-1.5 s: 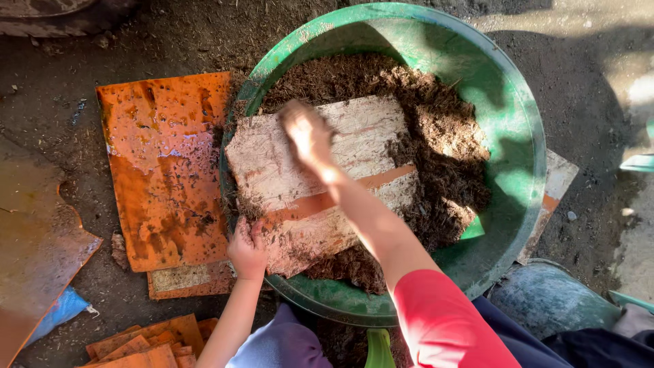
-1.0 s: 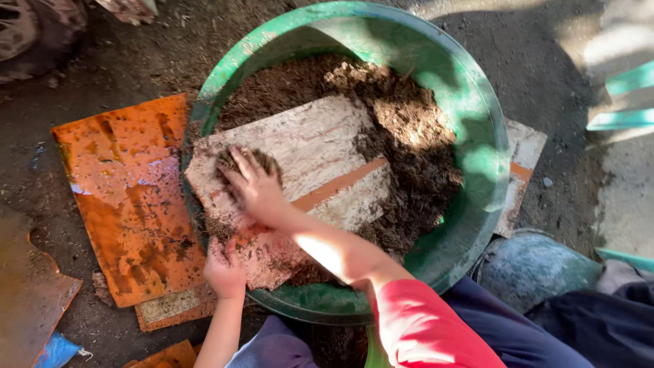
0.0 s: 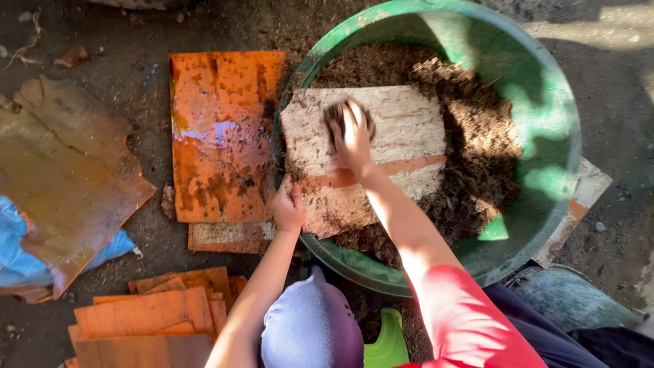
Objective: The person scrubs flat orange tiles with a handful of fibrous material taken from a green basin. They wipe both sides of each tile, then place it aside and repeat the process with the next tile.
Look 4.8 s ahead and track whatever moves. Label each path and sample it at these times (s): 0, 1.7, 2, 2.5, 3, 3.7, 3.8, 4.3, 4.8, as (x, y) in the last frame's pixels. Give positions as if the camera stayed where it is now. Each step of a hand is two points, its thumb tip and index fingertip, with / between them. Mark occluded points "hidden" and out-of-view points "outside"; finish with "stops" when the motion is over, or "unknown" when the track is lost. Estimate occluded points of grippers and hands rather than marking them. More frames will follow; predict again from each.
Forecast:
orange tile with a whitish striped back: (363, 158) (352, 158) (346, 163) (350, 168) (342, 163) (360, 154) (357, 153) (411, 99) (513, 117)
handful of brown fibrous material: (349, 121) (337, 193) (432, 138) (363, 110) (439, 140) (408, 225) (409, 229) (397, 220) (394, 221)
left hand: (295, 182)/(286, 173) (283, 188)/(281, 192) (284, 192)/(282, 197) (283, 196)/(280, 202) (277, 195)/(274, 197) (296, 163)/(289, 162) (298, 162)/(289, 163) (383, 35)/(370, 0) (500, 3)/(530, 12)
right hand: (330, 117)/(340, 98) (339, 190)/(336, 177) (420, 134)/(426, 118) (357, 111)/(352, 87) (426, 139)/(435, 123) (371, 237)/(405, 207) (367, 244)/(404, 209) (360, 242)/(393, 201) (365, 238)/(392, 200)

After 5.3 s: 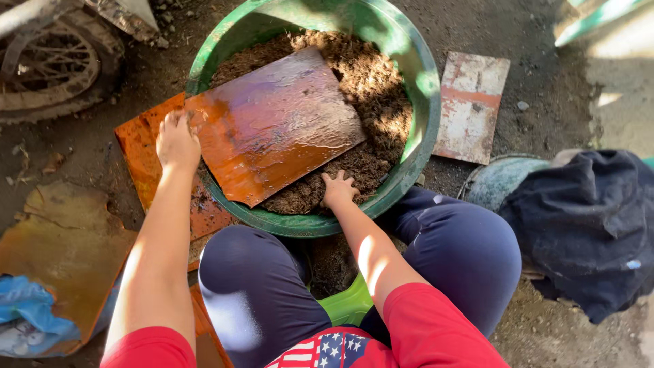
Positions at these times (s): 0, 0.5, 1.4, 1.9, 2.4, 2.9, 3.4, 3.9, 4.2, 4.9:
orange tile with a whitish striped back: (276, 125) (275, 128) (287, 138) (290, 141) (278, 141) (284, 148) (280, 148) (289, 147) stops
handful of brown fibrous material: (338, 181) (330, 154) (363, 107) (270, 153) (331, 116) (344, 112) (332, 124) (256, 108) (283, 169) (247, 103)
left hand: (196, 124)/(190, 111) (227, 162)/(221, 161) (240, 178)/(246, 188) (240, 180)/(241, 180) (240, 178)/(232, 176) (242, 188)/(240, 186) (240, 189)/(235, 188) (243, 184)/(237, 184) (244, 180)/(240, 174) (253, 181)/(241, 174)
right hand: (321, 208)/(322, 174) (318, 169)/(328, 143) (351, 110)/(377, 98) (283, 171)/(276, 161) (321, 110)/(348, 92) (343, 114)/(342, 110) (332, 129)/(330, 114) (257, 116)/(247, 107) (287, 176)/(282, 177) (244, 116)/(239, 104)

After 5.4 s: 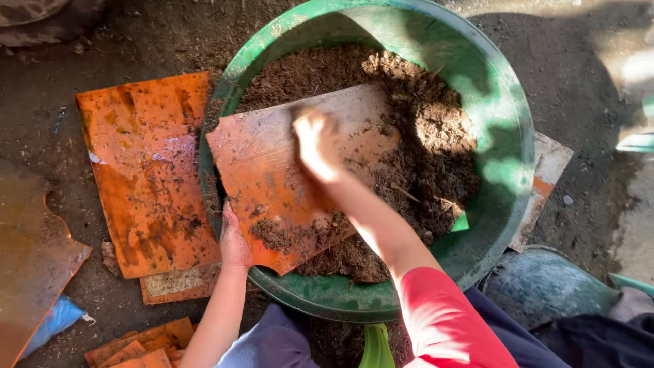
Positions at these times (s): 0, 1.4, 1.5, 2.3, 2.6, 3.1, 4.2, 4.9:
orange tile with a whitish striped back: (304, 174) (306, 168) (308, 169) (305, 168) (303, 169) (304, 162) (310, 160) (314, 164)
handful of brown fibrous material: (307, 121) (383, 137) (338, 145) (326, 159) (358, 155) (264, 193) (282, 210) (298, 246)
left hand: (225, 209)/(227, 198) (231, 203)/(235, 191) (231, 205)/(236, 194) (229, 204)/(228, 192) (222, 209)/(226, 195) (211, 211)/(222, 189) (223, 208)/(233, 187) (218, 214)/(243, 186)
right hand: (318, 119)/(298, 116) (389, 129)/(399, 133) (337, 164)/(335, 143) (331, 178)/(323, 158) (363, 166)/(357, 147) (257, 209)/(257, 196) (279, 226)/(273, 211) (300, 263)/(291, 260)

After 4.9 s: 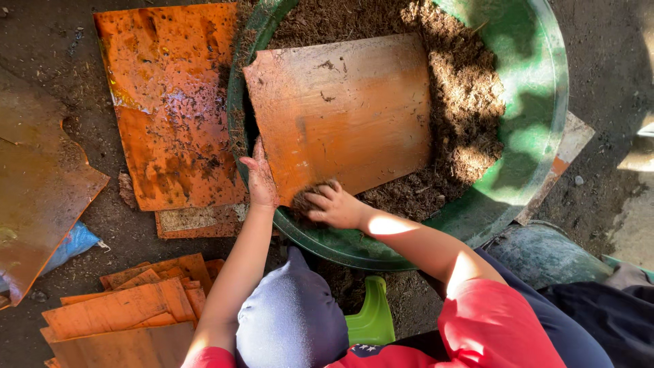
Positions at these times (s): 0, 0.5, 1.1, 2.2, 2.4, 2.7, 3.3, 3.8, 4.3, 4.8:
orange tile with a whitish striped back: (337, 118) (332, 117) (331, 115) (337, 120) (337, 120) (331, 119) (313, 127) (280, 136) (290, 130) (298, 118)
handful of brown fibrous material: (313, 198) (351, 50) (463, 115) (295, 32) (269, 94) (341, 52) (368, 50) (351, 63) (399, 120) (294, 112)
left hand: (238, 157)/(262, 133) (237, 149)/(255, 130) (237, 150)/(252, 131) (256, 153)/(261, 135) (255, 152)/(259, 133) (251, 154)/(255, 137) (252, 156)/(245, 148) (210, 160)/(200, 151) (218, 154)/(209, 148) (223, 140)/(214, 132)
right hand: (313, 215)/(305, 210) (344, 26)/(335, 30) (432, 146)/(450, 120) (284, 51)/(280, 21) (269, 116)/(258, 84) (334, 45)/(334, 26) (362, 47)/(362, 26) (346, 61)/(342, 39) (386, 118)/(395, 101) (268, 123)/(284, 90)

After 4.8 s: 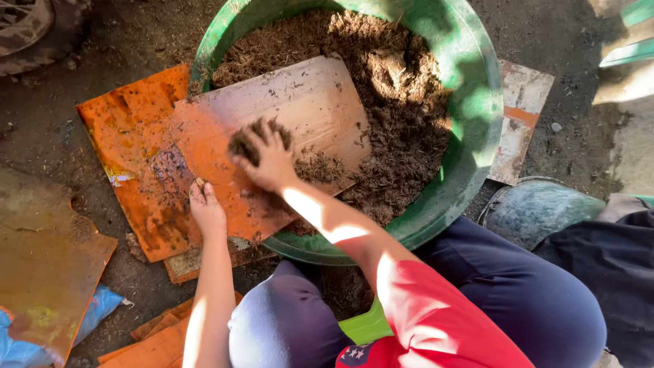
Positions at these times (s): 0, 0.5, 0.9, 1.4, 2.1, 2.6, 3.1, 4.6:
handful of brown fibrous material: (257, 141) (354, 133) (362, 112) (269, 98) (234, 107) (238, 111) (292, 181) (277, 122)
left hand: (206, 182)/(199, 178) (209, 187)/(201, 184) (207, 190)/(199, 187) (207, 190)/(197, 187) (208, 199)/(199, 196) (205, 188)/(202, 189) (202, 180)/(212, 183) (205, 188)/(205, 181)
right hand: (235, 156)/(245, 125) (346, 143)/(338, 123) (350, 116)/(347, 98) (265, 102)/(248, 92) (251, 103)/(232, 78) (236, 123)/(224, 90) (289, 193)/(280, 174) (266, 130)/(262, 116)

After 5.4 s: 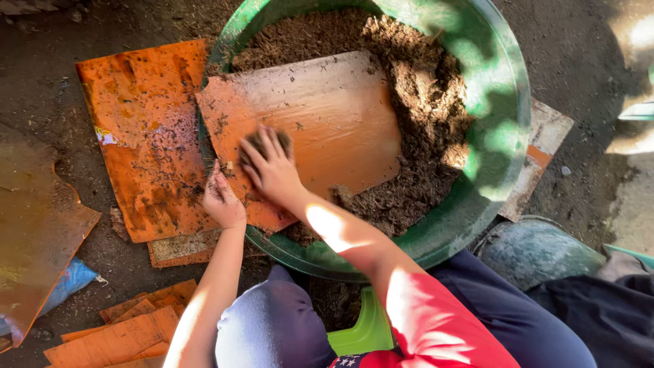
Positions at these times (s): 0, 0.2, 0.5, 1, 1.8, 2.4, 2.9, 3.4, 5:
orange tile with a whitish striped back: (298, 136) (298, 138) (293, 142) (303, 128) (303, 136) (300, 142) (292, 145) (298, 135) (254, 47)
handful of brown fibrous material: (266, 147) (260, 90) (388, 88) (388, 191) (257, 124) (316, 62) (342, 60) (266, 124) hidden
left hand: (218, 176)/(217, 164) (217, 179)/(215, 166) (218, 174)/(213, 162) (225, 147)/(219, 134) (237, 171)/(232, 156) (232, 184)/(227, 167) (222, 190)/(220, 175) (220, 180)/(219, 164) outside
right hand: (247, 163)/(246, 134) (253, 98)/(241, 73) (373, 89)/(380, 64) (361, 207)/(381, 177) (246, 162)/(235, 130) (301, 61)/(303, 39) (335, 54)/(332, 33) (262, 130)/(258, 106) (394, 122)/(398, 85)

